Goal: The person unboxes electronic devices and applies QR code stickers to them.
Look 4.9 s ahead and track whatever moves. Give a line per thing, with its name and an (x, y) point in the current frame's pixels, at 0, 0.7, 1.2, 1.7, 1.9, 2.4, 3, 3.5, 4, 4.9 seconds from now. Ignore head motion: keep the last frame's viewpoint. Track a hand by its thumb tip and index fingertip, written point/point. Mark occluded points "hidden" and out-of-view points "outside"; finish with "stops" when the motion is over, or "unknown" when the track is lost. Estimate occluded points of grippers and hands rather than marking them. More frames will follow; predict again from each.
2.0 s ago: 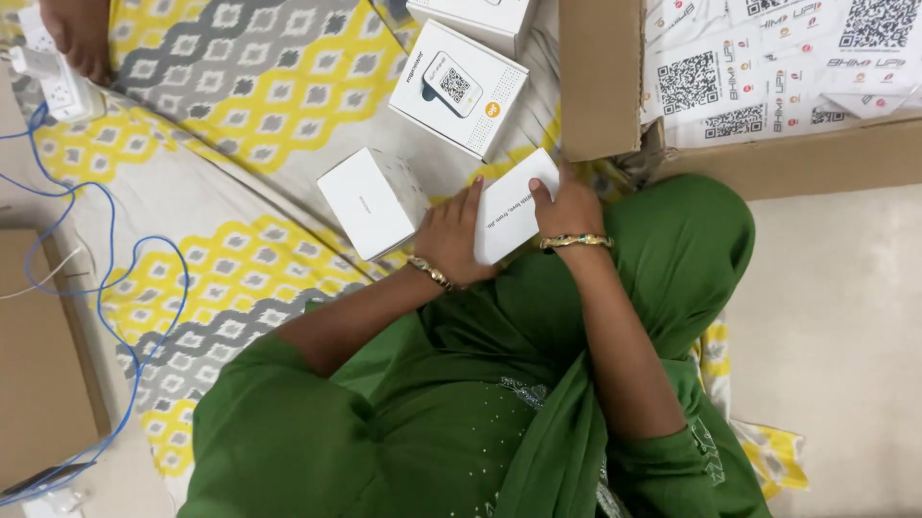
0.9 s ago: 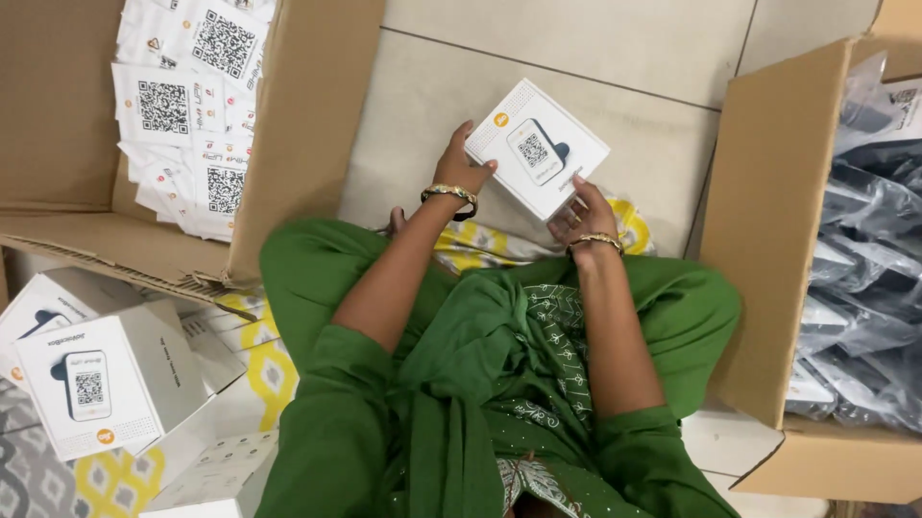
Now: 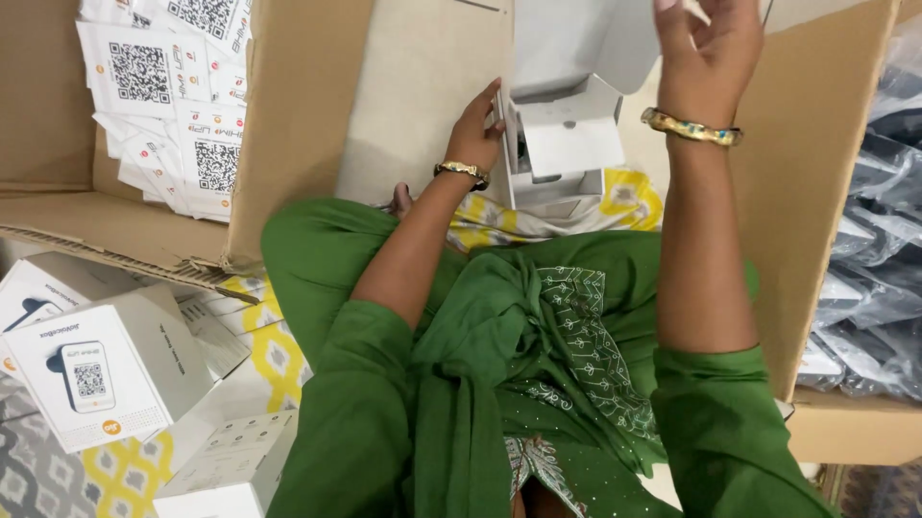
white JioVoiceBox box: (559, 137) (544, 134) (516, 145) (516, 145) (516, 145) (516, 145) (516, 145) (516, 145) (556, 131) (535, 135)
plastic-wrapped QR speaker device: hidden hidden outside outside outside outside (749, 281) (578, 201) (565, 135) (519, 131)
left hand: (497, 126)/(498, 77) (526, 172)/(497, 72) (667, 191)/(658, 177) (866, 351)/(884, 344) (891, 339)/(873, 337) outside (762, 204)/(785, 172) (561, 134)/(554, 166) (543, 182)/(530, 106) (180, 126)/(134, 112)
right hand: (675, 5)/outside (544, 162)/(542, 114) (793, 230)/(808, 218) outside outside outside (833, 205)/(894, 177) (617, 163)/(602, 159) (592, 96)/(632, 67) (143, 95)/(104, 58)

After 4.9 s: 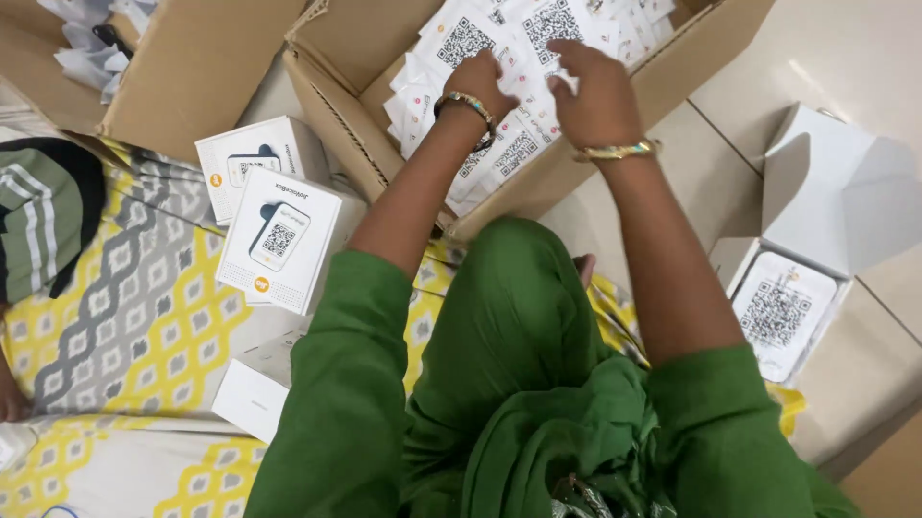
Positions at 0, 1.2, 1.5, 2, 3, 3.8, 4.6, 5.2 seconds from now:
white JioVoiceBox box: (778, 309) (778, 309) (778, 309) (778, 313) (843, 316) (778, 302) (766, 298) hidden
BHIM UPI QR code sticker: hidden (790, 320) (783, 311) (782, 321) (774, 340) hidden hidden hidden
left hand: (516, 104)/(495, 74) (726, 313)/(754, 268) (724, 318)/(748, 263) (719, 358)/(762, 285) (735, 301)/(803, 242) (683, 322)/(674, 285) (672, 295)/(731, 280) (789, 222)/(814, 182)
right hand: (550, 77)/(550, 40) (803, 336)/(837, 328) (790, 326)/(818, 319) outside/(898, 268) (842, 353)/(891, 325) (740, 367)/(752, 338) (693, 344)/(760, 321) (803, 277)/(813, 261)

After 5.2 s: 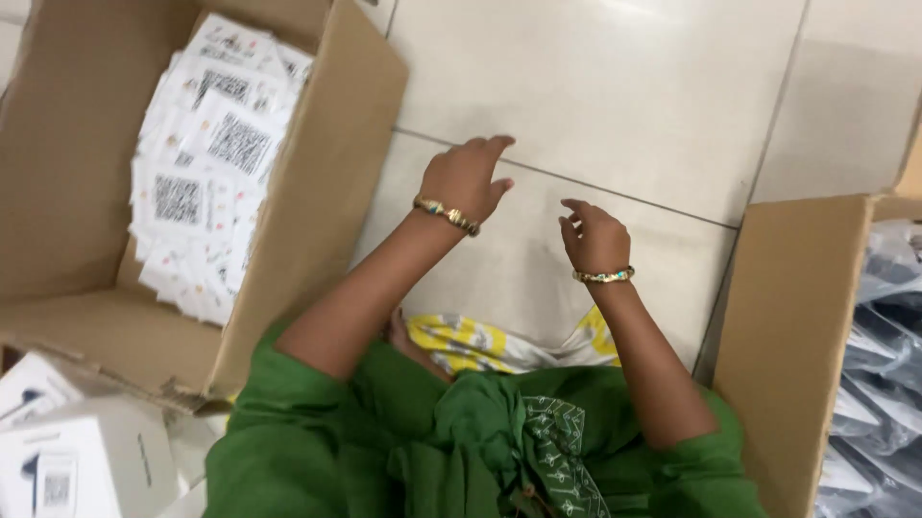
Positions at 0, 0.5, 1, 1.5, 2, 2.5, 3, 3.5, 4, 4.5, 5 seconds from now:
white JioVoiceBox box: (84, 463) (84, 463) (110, 395) (118, 426) (339, 272) (546, 240) (566, 266) (568, 258) (569, 263) (554, 250) (532, 253)
left hand: (507, 184)/(507, 141) (133, 481)/(63, 502) (128, 453)/(102, 464) (118, 491)/(114, 485) (212, 317)/(184, 256) (512, 238)/(486, 199) (518, 229)/(518, 192) (528, 230)/(531, 193) (535, 288)/(532, 199) (542, 276)/(521, 202) (536, 298)/(512, 208)
right hand: (565, 219)/(566, 201) (274, 344)/(264, 323) (186, 470)/(139, 410) (157, 438)/(138, 370) (396, 363)/(403, 266) (556, 288)/(559, 284) (577, 347)/(598, 331) (577, 264)/(588, 238) (557, 284)/(562, 246) (567, 259)/(564, 225) (575, 284)/(573, 256)

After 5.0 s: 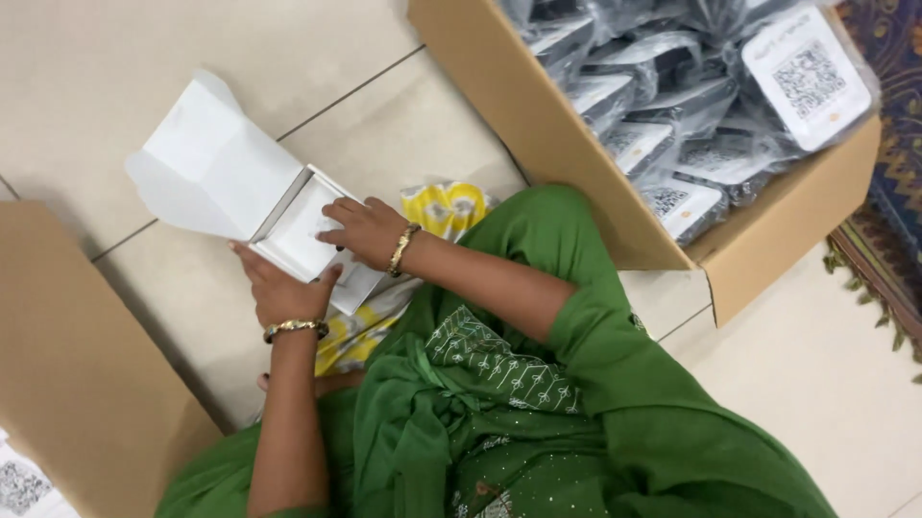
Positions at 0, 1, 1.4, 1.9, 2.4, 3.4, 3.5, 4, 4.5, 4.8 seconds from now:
white JioVoiceBox box: (314, 237) (329, 208) (329, 208) (329, 208) (329, 208) (337, 186) (342, 189) (350, 202) (368, 190) (385, 194)
plastic-wrapped QR speaker device: (807, 76) (850, 67) (516, 248) (379, 285) (405, 313) (303, 214) (307, 214) (298, 236) (318, 230) (334, 256)
left hand: (339, 273)/(226, 242) (563, 227)/(556, 193) (515, 211)/(522, 190) (337, 240)/(313, 206) (370, 288)/(378, 268) (358, 256)/(228, 197) (356, 261)/(231, 196) (357, 285)/(256, 189) (370, 273)/(289, 188) (353, 272)/(295, 203)
right hand: (347, 233)/(317, 216) (849, 120)/(860, 74) (556, 243)/(532, 242) (380, 225)/(369, 147) (403, 310)/(393, 277) (337, 206)/(277, 109) (344, 206)/(297, 110) (392, 261)/(300, 164) (397, 255)/(321, 159) (398, 250)/(331, 161)

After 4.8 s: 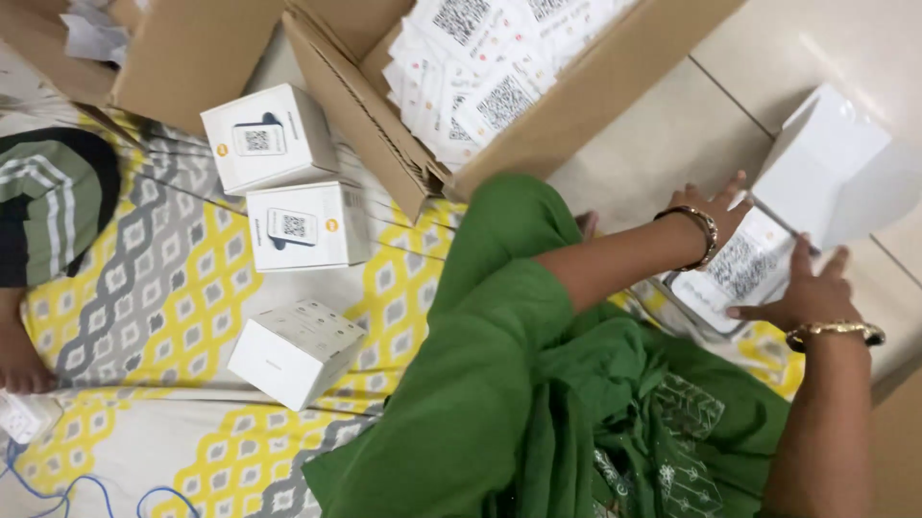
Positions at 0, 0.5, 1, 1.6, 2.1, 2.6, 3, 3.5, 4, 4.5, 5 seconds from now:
white JioVoiceBox box: (742, 262) (735, 248) (735, 248) (735, 248) (735, 248) (747, 250) (753, 250) (760, 258) (763, 257) (765, 250) (724, 244)
plastic-wrapped QR speaker device: (736, 266) (697, 229) (697, 229) hidden hidden hidden hidden hidden hidden hidden hidden
BHIM UPI QR code sticker: (464, 17) outside outside (777, 247) (794, 249) (795, 255) (801, 282) (801, 282) (801, 282) (801, 282) hidden
left hand: (682, 270)/(747, 192) outside/(381, 7) outside (706, 256)/(742, 202) (725, 299)/(757, 227) (726, 299)/(760, 226) (693, 252)/(677, 188) (737, 253)/(830, 191) (739, 257)/(831, 186) (742, 248)/(818, 188) (698, 218)/(761, 198)
right hand: (724, 312)/(815, 219) (439, 27)/outside (510, 19)/outside (760, 275)/(808, 265) (866, 262)/(890, 260) (897, 269)/outside (845, 291)/(912, 269) (848, 300)/(921, 278) (848, 294)/outside (831, 304)/(915, 280) (823, 319)/(822, 252)

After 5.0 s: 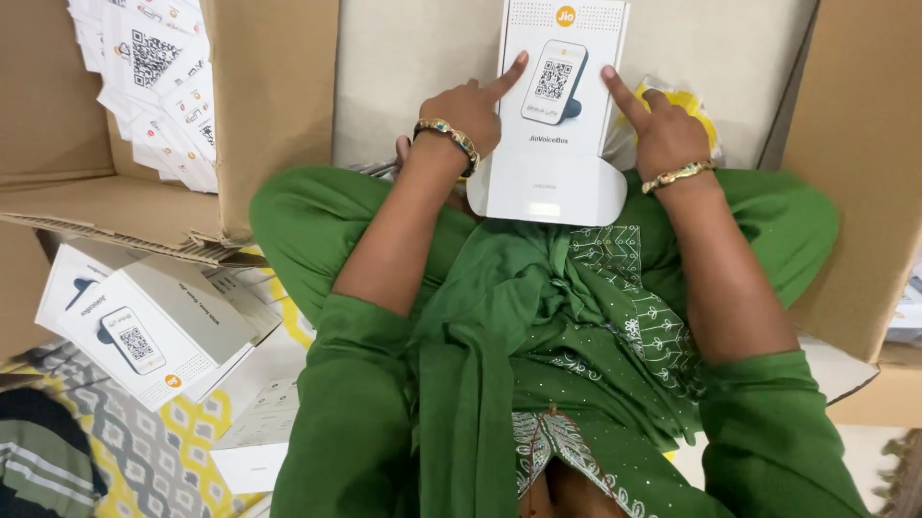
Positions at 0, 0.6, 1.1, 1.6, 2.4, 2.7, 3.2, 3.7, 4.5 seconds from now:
white JioVoiceBox box: (555, 108) (549, 80) (539, 79) (536, 65) hidden hidden hidden hidden hidden
white JioVoiceBox box: (151, 334) (151, 334) (151, 334) (151, 334) (151, 334) (151, 334) (63, 492) (120, 426) (529, 72)
left hand: (490, 113)/(525, 57) (521, 138)/(503, 111) (508, 153)/(460, 72) (490, 110)/(522, 52) outside (418, 202)/(404, 152) (129, 476)/(64, 513) (164, 460)/(160, 456) (477, 91)/(439, 53)
right hand: (653, 123)/(605, 67) (571, 152)/(573, 116) (565, 157)/(594, 91) (551, 128)/(550, 61) outside (571, 122)/(569, 85) (204, 366)/(167, 328) (257, 425)/(206, 381) (556, 123)/(565, 103)

